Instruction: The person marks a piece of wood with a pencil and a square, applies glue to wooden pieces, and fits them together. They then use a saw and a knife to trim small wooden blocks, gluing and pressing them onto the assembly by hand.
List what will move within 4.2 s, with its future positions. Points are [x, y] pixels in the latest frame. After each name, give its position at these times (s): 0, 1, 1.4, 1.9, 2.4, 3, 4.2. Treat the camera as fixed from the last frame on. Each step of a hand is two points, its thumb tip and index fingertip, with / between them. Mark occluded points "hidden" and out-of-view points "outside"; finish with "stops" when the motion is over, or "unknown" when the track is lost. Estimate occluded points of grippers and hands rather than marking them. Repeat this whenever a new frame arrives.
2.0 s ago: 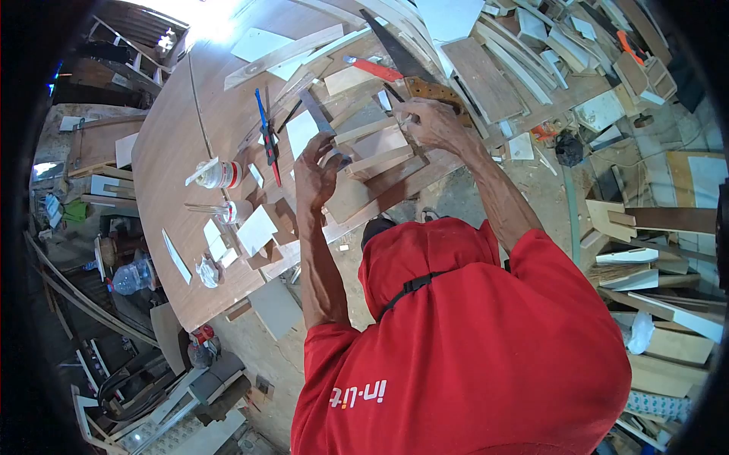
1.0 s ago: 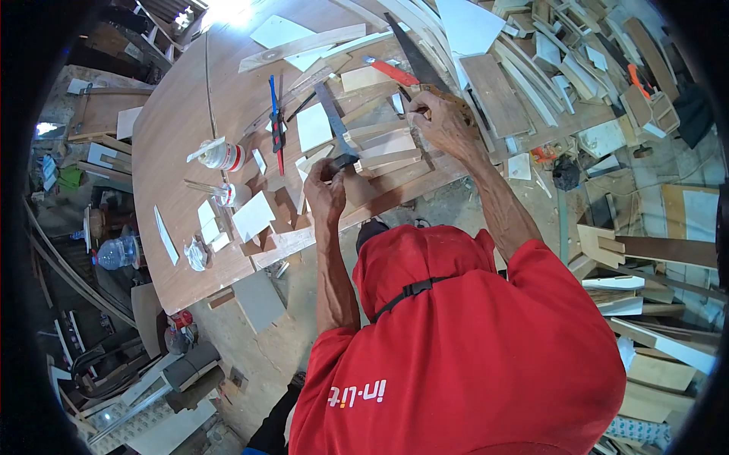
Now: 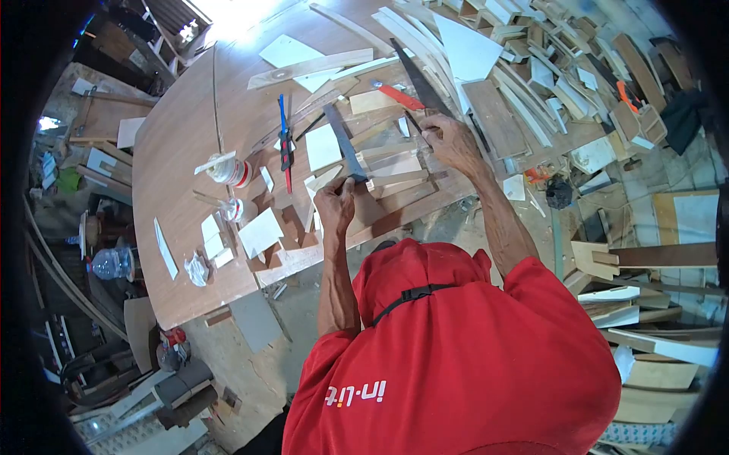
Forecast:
left hand: [348, 180]/[347, 181] [341, 168]/[339, 164] [347, 163]/[344, 158] [347, 172]/[343, 163] [348, 173]/[346, 165] [352, 184]/[350, 172] [358, 172]/[353, 147]
right hand: [430, 131]/[426, 128] [415, 156]/[411, 141] [407, 157]/[402, 141] [408, 156]/[400, 140] [403, 160]/[395, 142] [403, 161]/[394, 144] [432, 144]/[424, 129]

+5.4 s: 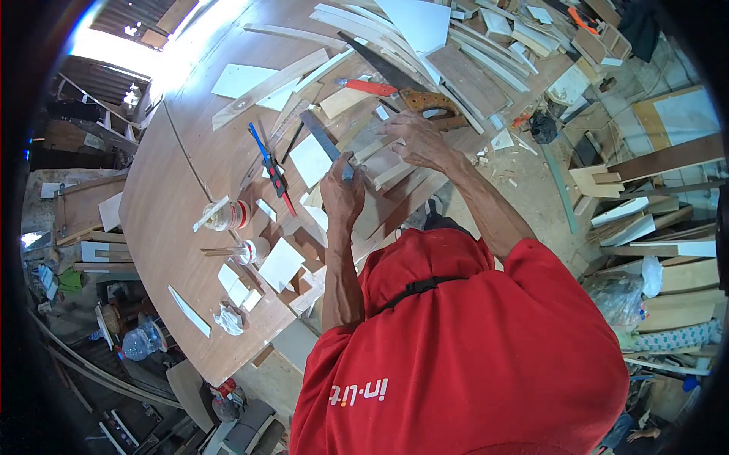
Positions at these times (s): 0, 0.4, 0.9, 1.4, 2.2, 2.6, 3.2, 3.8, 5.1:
red utility knife: [368, 86] [368, 86] [368, 86] [368, 86] [368, 86] [368, 86] [355, 72] [399, 136] [445, 143]
small pale wooden strip: [371, 149] [367, 152] [371, 149] [366, 152] [331, 155] [306, 147] [312, 127] [340, 126] [400, 126]
left hand: [359, 170]/[350, 154] [357, 173]/[350, 156] [356, 179]/[347, 155] [356, 176]/[344, 156] [318, 150]/[332, 147] [311, 151]/[321, 148] [316, 131]/[327, 132] [344, 131]/[350, 135] [399, 133]/[400, 129]
right hand: [393, 149]/[381, 134] [384, 154]/[371, 140] [387, 144]/[385, 126] [383, 152]/[374, 142] [358, 166]/[367, 167] [372, 90]/[373, 83] [363, 82]/[365, 71] [399, 136]/[397, 138] [436, 150]/[447, 144]

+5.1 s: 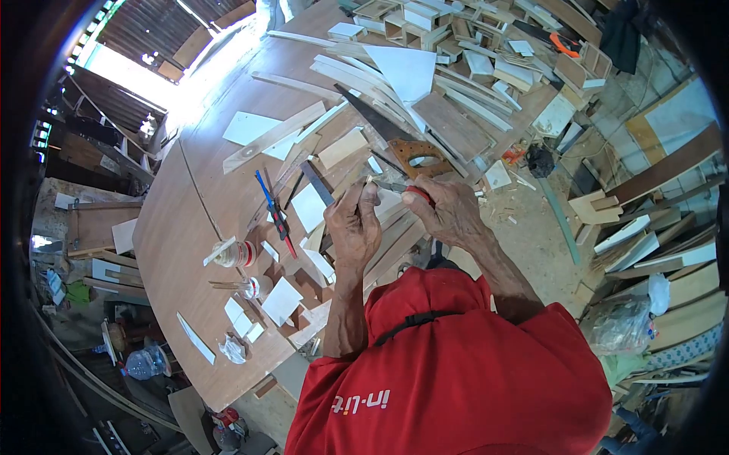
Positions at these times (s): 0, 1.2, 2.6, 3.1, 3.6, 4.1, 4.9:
red utility knife: [415, 192] [427, 188] [426, 187] [426, 219] [425, 245] [383, 253] [381, 253]
small pale wooden strip: [369, 182] [377, 177] [380, 176] [365, 169] [359, 253] stops
left hand: [370, 187]/[373, 183] [384, 180]/[390, 196] [384, 178]/[388, 183] [363, 175]/[375, 182] [361, 260]/[355, 251] [364, 256]/[358, 261] [361, 259]/[357, 259]
right hand: [404, 200]/[418, 193] [413, 195]/[431, 193] [412, 193]/[427, 192] [457, 171]/[455, 181] [425, 251]/[427, 243] [384, 267]/[391, 260] [384, 264]/[390, 258]

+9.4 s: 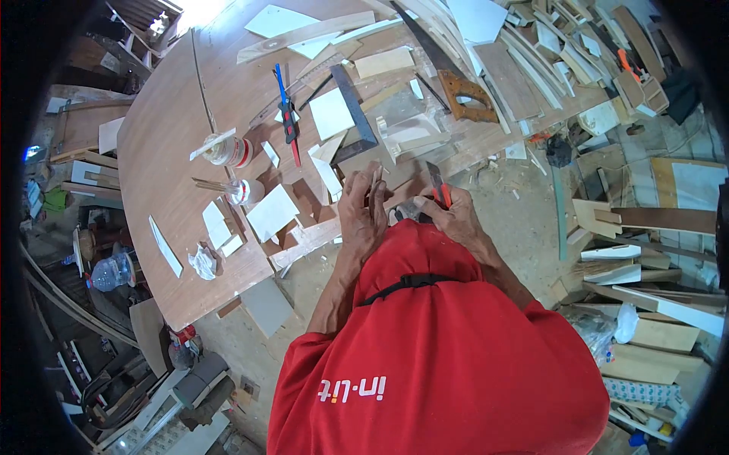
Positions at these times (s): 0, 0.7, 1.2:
red utility knife: [443, 192] [460, 109] [439, 103]
small pale wooden strip: [377, 175] [420, 112] [405, 115]
left hand: [382, 187]/[375, 166] [384, 136]/[349, 112] [384, 136]/[356, 103]
right hand: [419, 203]/[420, 202] [448, 118]/[452, 108] [430, 113]/[432, 103]

